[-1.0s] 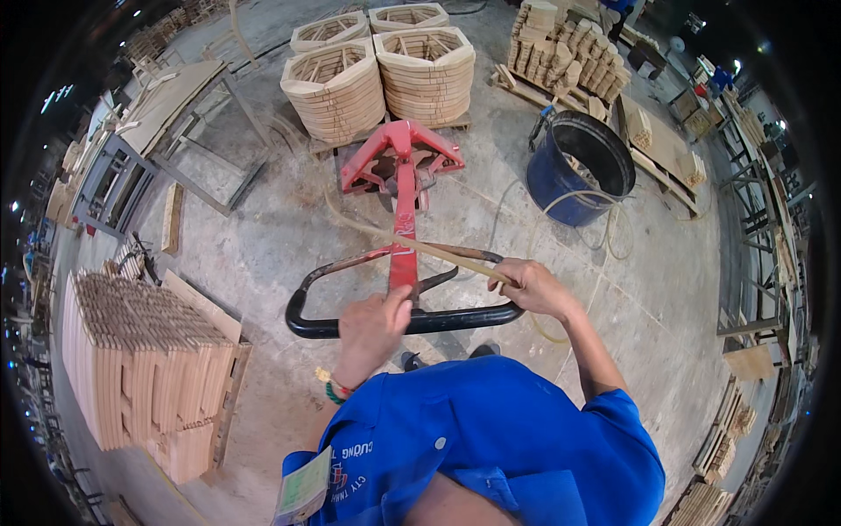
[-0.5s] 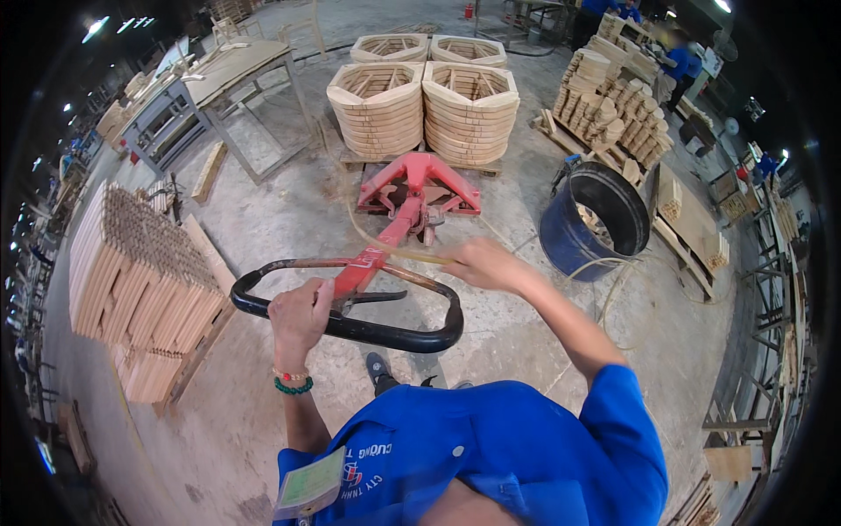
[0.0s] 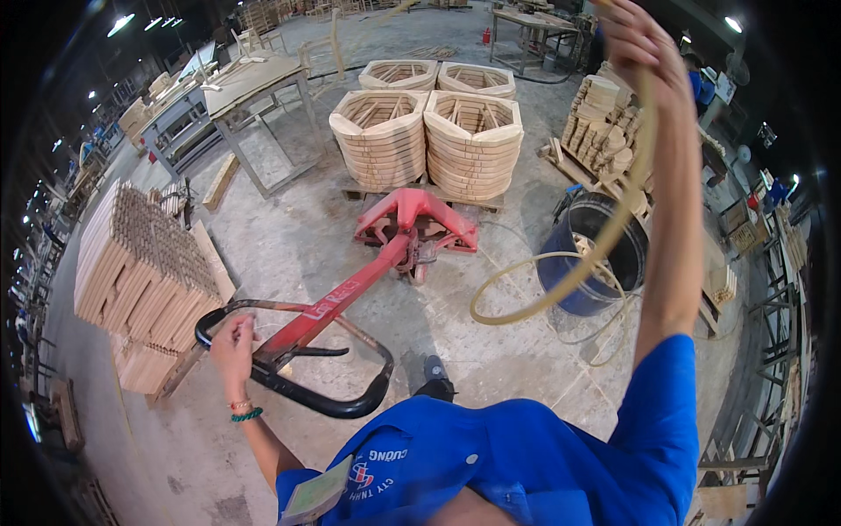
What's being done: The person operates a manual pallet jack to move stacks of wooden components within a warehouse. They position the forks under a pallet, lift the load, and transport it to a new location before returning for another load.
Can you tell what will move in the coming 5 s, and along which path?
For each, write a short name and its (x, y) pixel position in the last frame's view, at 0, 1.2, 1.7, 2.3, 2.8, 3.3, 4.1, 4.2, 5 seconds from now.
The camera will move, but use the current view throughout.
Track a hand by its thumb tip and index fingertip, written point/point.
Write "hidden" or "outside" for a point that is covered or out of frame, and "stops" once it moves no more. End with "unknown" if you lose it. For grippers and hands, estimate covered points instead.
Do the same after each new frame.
red manual pallet jack: (402, 241) (428, 196) (433, 195) (439, 172) (458, 138) (473, 121) (471, 124) (472, 136) (529, 161)
yellowish air hose: (628, 197) hidden hidden outside (578, 36) (579, 91) hidden hidden hidden
left hand: (247, 320)/(250, 318) (287, 345)/(251, 324) (303, 332)/(276, 360) (368, 207)/(379, 241) (434, 62)/(428, 67) (482, 40)/(488, 38) (448, 40)/(442, 37) (451, 51)/(446, 48) (505, 77)/(495, 72)

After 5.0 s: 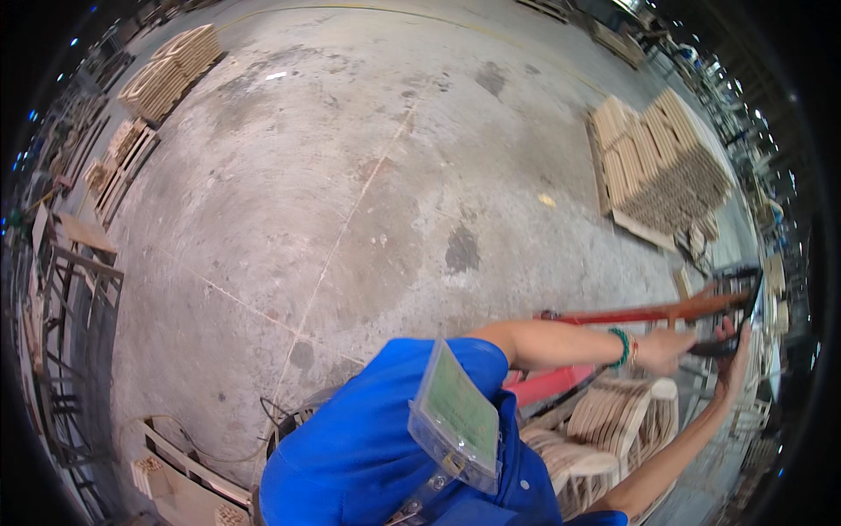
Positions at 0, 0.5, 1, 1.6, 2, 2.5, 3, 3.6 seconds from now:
red manual pallet jack: (559, 355) (572, 301) (534, 162) (504, 166) (481, 184) (459, 162) (444, 125) (407, 90)
pallet of stacked hexagonal wooden frames: (605, 441) (612, 401) (598, 171) (556, 177) (523, 194) (490, 166) (466, 114) (415, 73)
left hand: (674, 361)/(685, 342) (603, 264)/(609, 267) (641, 125)/(647, 133) (529, 150)/(519, 146) (477, 155)/(479, 159) (461, 132)/(460, 131) (459, 108)/(462, 113) (433, 79)/(437, 83)
right hand: (748, 327)/(740, 318) (729, 262)/(721, 260) (575, 152)/(577, 159) (451, 149)/(453, 168) (413, 170)/(412, 183) (401, 152)/(402, 163) (397, 118)/(395, 127) (379, 87)/(379, 94)

